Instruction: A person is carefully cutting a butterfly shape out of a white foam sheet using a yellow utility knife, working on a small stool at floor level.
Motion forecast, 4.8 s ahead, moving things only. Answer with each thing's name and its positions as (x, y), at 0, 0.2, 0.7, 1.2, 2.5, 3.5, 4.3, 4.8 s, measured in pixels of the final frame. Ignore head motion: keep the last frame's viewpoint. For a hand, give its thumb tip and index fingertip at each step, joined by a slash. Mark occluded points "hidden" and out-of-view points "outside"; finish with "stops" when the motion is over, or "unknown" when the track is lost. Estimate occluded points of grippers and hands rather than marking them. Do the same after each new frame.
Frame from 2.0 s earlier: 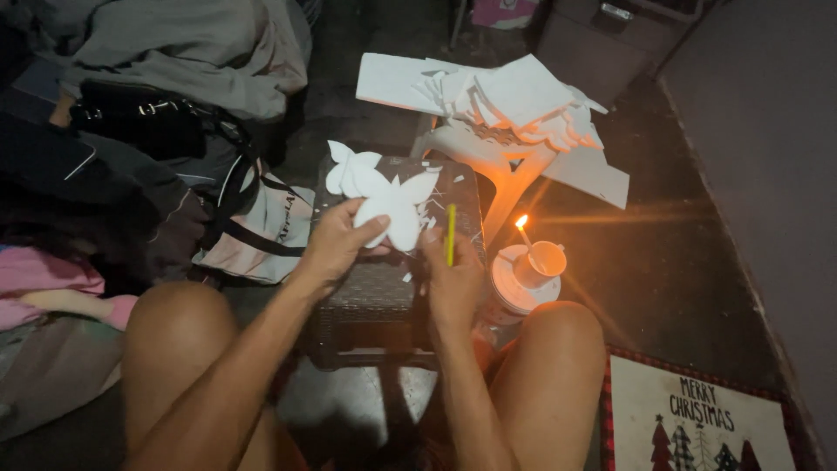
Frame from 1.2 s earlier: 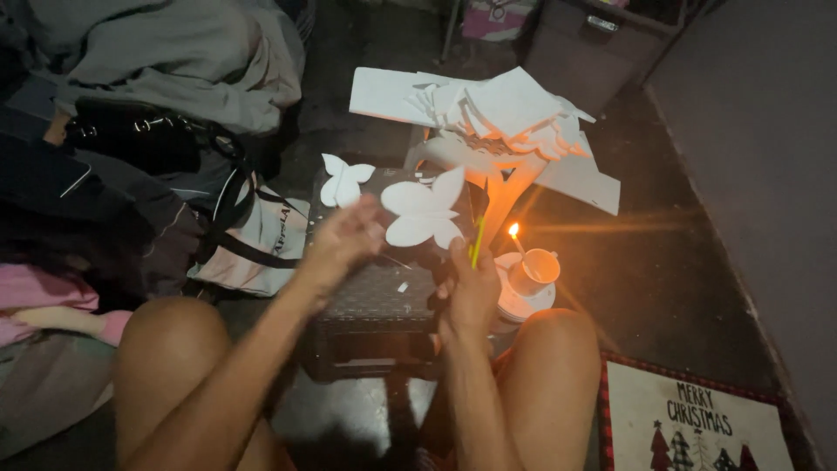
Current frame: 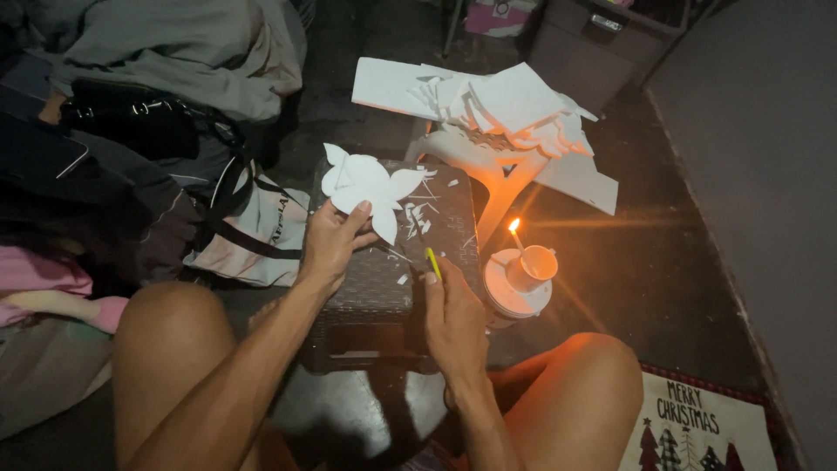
yellow utility knife: (434, 263) (424, 257) (411, 256) (415, 255) (408, 253) (401, 266) (398, 242) (394, 245)
right hand: (431, 279)/(431, 261) (423, 279)/(426, 253) (411, 280)/(411, 252) (417, 279)/(417, 253) (409, 277)/(408, 253) (401, 292)/(402, 264) (398, 269)/(402, 238) (394, 272)/(397, 242)

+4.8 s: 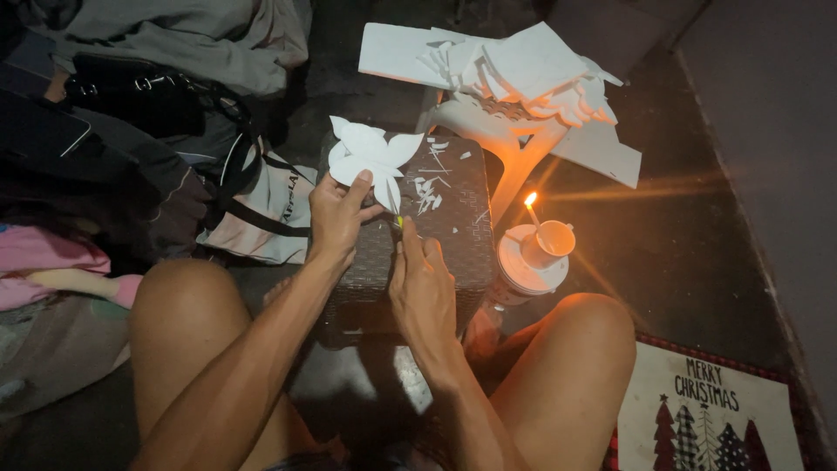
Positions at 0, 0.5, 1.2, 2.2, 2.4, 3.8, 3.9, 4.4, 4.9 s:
large white foam butterfly: (377, 162) (375, 163) (377, 163) (375, 162) (376, 161) (389, 164) (393, 170) (386, 171) (414, 179)
yellow utility knife: (400, 222) (400, 220) (401, 223) (400, 225) (401, 225) (443, 208) (439, 203) (464, 204) (471, 208)
left hand: (366, 171)/(362, 173) (365, 172)/(362, 175) (368, 172)/(365, 172) (364, 172)/(361, 173) (365, 172)/(363, 173) (380, 178)/(372, 179) (385, 181)/(379, 183) (375, 176)/(372, 174) (378, 177)/(381, 175)
right hand: (401, 250)/(404, 219) (401, 249)/(405, 217) (401, 249)/(405, 219) (403, 255)/(406, 221) (401, 259)/(406, 224) (406, 222)/(427, 213) (395, 221)/(419, 215) (442, 202)/(440, 224) (443, 209)/(449, 219)

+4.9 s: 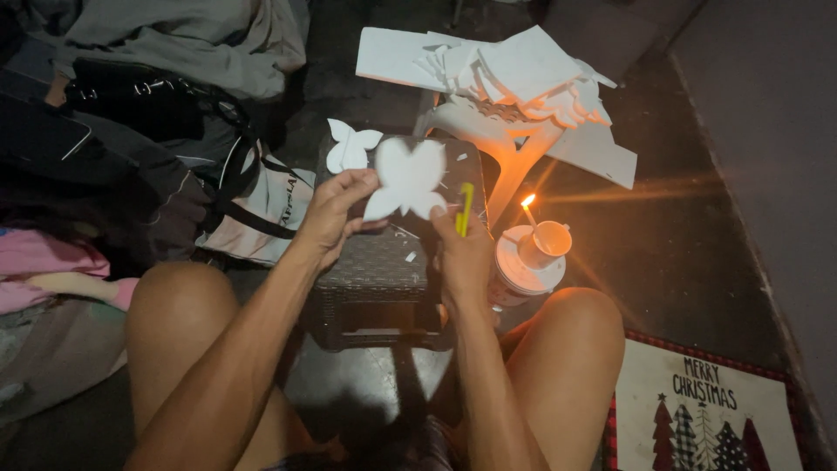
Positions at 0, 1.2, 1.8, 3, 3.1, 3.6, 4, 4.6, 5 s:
large white foam butterfly: (409, 181) (382, 167) stops
yellow utility knife: (466, 209) (407, 227) (405, 228) (412, 235) (414, 236) (428, 243) (436, 231) (415, 227) (412, 228)
right hand: (439, 210)/(444, 220) (409, 242)/(408, 228) (407, 242)/(405, 233) (414, 249)/(415, 240) (416, 250)/(416, 242) (434, 258)/(429, 256) (444, 251)/(437, 233) (423, 246)/(420, 227) (419, 249)/(416, 230)

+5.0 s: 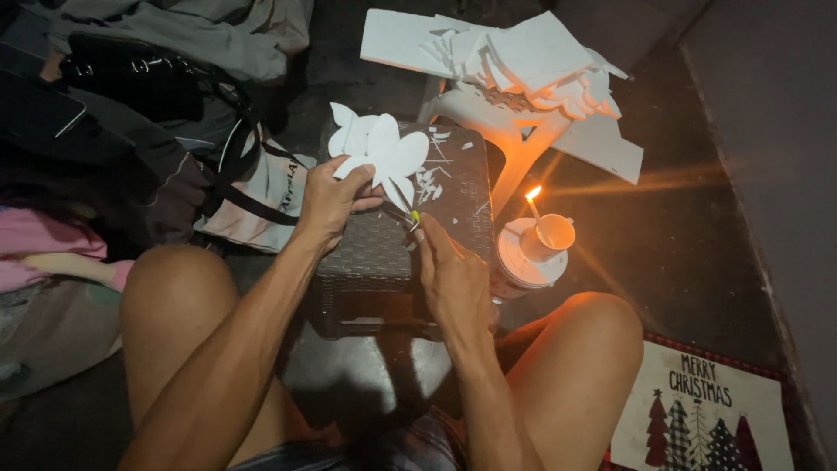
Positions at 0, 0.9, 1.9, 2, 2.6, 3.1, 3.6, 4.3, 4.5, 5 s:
large white foam butterfly: (387, 157) (388, 159) (387, 157) (388, 158) (383, 154) (392, 149) (399, 153) (386, 160) (401, 205) (389, 231)
yellow utility knife: (416, 217) (417, 223) (425, 229) (427, 232) (425, 224) (462, 210) (423, 190) (464, 190) (471, 188) (439, 198)
left hand: (370, 168)/(372, 168) (371, 171)/(371, 171) (372, 169)/(372, 169) (372, 167)/(373, 168) (369, 164)/(371, 164) (376, 162)/(378, 158) (371, 167)/(383, 166) (364, 167)/(369, 158) (379, 190)/(390, 179) (377, 202)/(391, 194)
right hand: (422, 239)/(420, 219) (425, 244)/(422, 226) (436, 254)/(430, 234) (435, 256)/(431, 236) (433, 248)/(429, 227) (435, 218)/(447, 217) (411, 204)/(415, 201) (446, 198)/(442, 203) (458, 191)/(448, 193) (421, 208)/(426, 214)

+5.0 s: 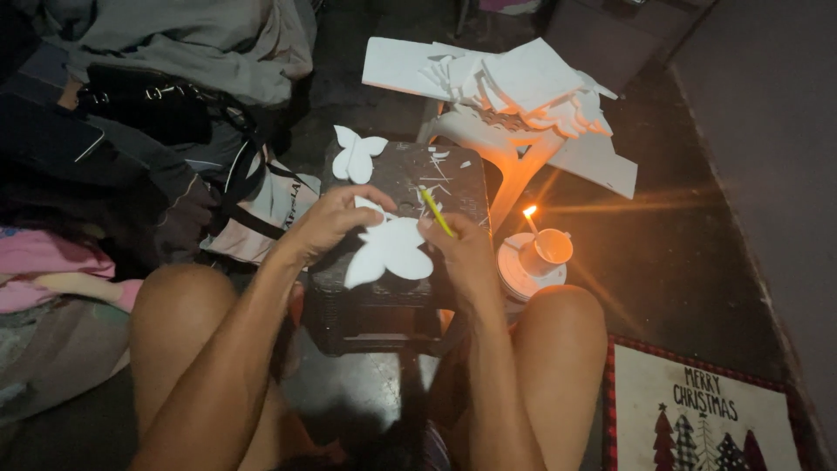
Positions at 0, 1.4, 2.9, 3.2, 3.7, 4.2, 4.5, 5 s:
large white foam butterfly: (390, 245) (398, 182) (380, 171) (369, 164) stops
yellow utility knife: (437, 212) (464, 205) (452, 216) (402, 232) (394, 227) (390, 230) (387, 230) (393, 236)
left hand: (378, 217)/(391, 209) (383, 198)/(388, 189) (367, 179)/(371, 181) (358, 172)/(362, 175) (360, 171)/(366, 176) stops
right hand: (420, 222)/(425, 227) (463, 217)/(442, 225) (448, 225)/(436, 224) (403, 251)/(405, 227) (391, 247)/(400, 221) (388, 249)/(395, 226) (388, 250)/(390, 231) (395, 258)/(391, 236)

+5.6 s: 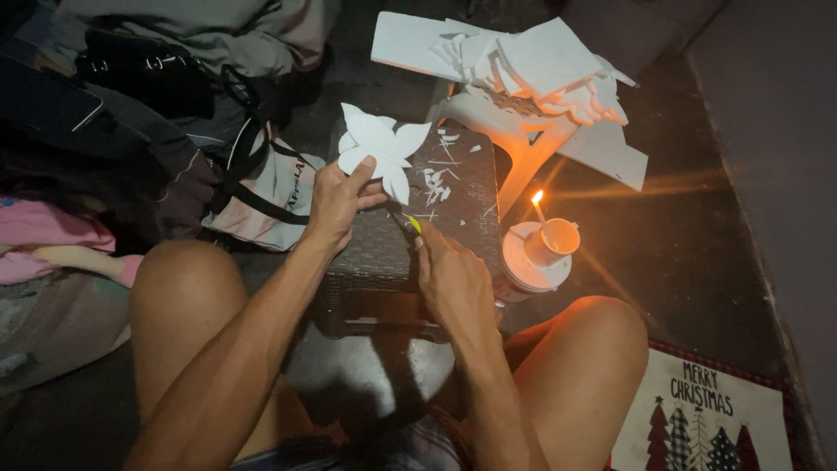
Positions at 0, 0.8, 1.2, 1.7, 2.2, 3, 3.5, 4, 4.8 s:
yellow utility knife: (415, 224) (458, 209) (415, 203) (411, 208) (410, 211) (414, 214) (425, 221) (432, 222) (416, 211)
right hand: (421, 247)/(417, 226) (465, 231)/(455, 208) (418, 228)/(419, 201) (417, 232)/(416, 207) (416, 235)/(413, 209) (425, 243)/(417, 217) (438, 245)/(422, 220) (446, 245)/(434, 222) (429, 244)/(420, 213)

